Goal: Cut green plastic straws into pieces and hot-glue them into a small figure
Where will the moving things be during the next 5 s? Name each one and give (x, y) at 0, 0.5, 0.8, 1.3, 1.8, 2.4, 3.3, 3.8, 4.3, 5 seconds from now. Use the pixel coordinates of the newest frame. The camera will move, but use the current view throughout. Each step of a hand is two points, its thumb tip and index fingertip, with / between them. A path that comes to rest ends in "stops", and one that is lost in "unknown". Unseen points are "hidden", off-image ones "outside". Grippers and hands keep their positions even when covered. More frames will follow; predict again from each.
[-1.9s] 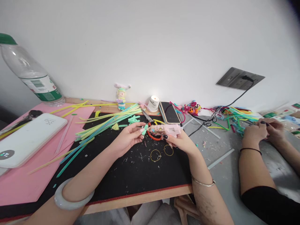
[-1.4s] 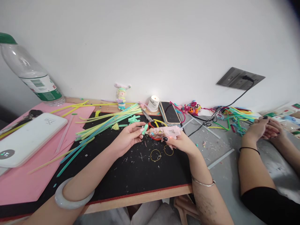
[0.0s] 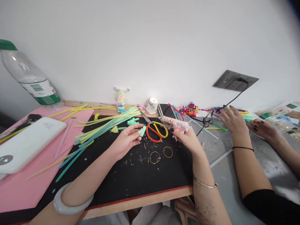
pink hot glue gun: (179, 124) (196, 132) (198, 136) (201, 138) stops
small mint-green straw figure: (143, 131) (141, 128) (128, 119) (120, 117) (121, 117) (130, 121) (133, 123) (135, 124) (137, 125) (138, 126)
short mint-green straw piece: hidden hidden hidden hidden (132, 122) (144, 128) (145, 124) (145, 122) (141, 123) (140, 125)
left hand: (143, 132)/(144, 126) (140, 129)/(141, 123) (130, 121)/(128, 115) (122, 117)/(118, 114) (124, 118)/(120, 114) (131, 122)/(130, 118) (133, 124)/(132, 119) (136, 125)/(136, 119) (138, 126)/(136, 122) (139, 128)/(137, 124)
right hand: (173, 131)/(169, 126) (201, 138)/(198, 132) (202, 132)/(200, 131) (137, 127)/(134, 124) (135, 124)/(129, 125) (148, 128)/(141, 126) (142, 131)/(143, 129) (145, 126)/(146, 121) (145, 125)/(144, 124) (143, 127)/(147, 129)

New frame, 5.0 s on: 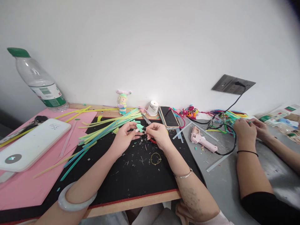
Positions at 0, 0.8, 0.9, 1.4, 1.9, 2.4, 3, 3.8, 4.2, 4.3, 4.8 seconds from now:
right hand: (144, 129)/(148, 131) (145, 128)/(147, 130) (145, 129)/(146, 130) (146, 128)/(145, 127) (146, 129)/(141, 129) (146, 129)/(141, 129) (145, 129)/(141, 130) (145, 130)/(142, 128) (144, 131)/(143, 128) (144, 131)/(143, 128) (145, 128)/(145, 127)

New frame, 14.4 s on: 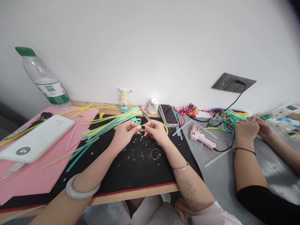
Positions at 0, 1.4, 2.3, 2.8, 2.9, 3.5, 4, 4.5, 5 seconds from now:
right hand: (143, 127)/(144, 128) (144, 125)/(145, 128) (143, 126)/(146, 133) (143, 125)/(146, 132) (143, 126)/(146, 132) (142, 128)/(143, 131) (141, 129)/(143, 134) (144, 127)/(146, 133) (144, 126)/(146, 133)

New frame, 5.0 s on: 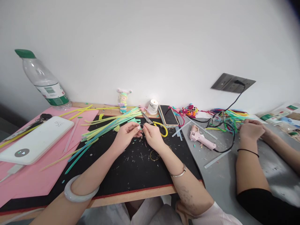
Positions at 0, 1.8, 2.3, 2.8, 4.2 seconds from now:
pink hot glue gun: (199, 136) hidden hidden (199, 129) (161, 127)
small mint-green straw figure: (141, 127) (132, 122) (132, 122) (132, 122) (140, 125)
left hand: (142, 127)/(141, 128) (134, 122)/(133, 119) (133, 121)/(133, 119) (134, 122)/(132, 119) (139, 126)/(141, 122)

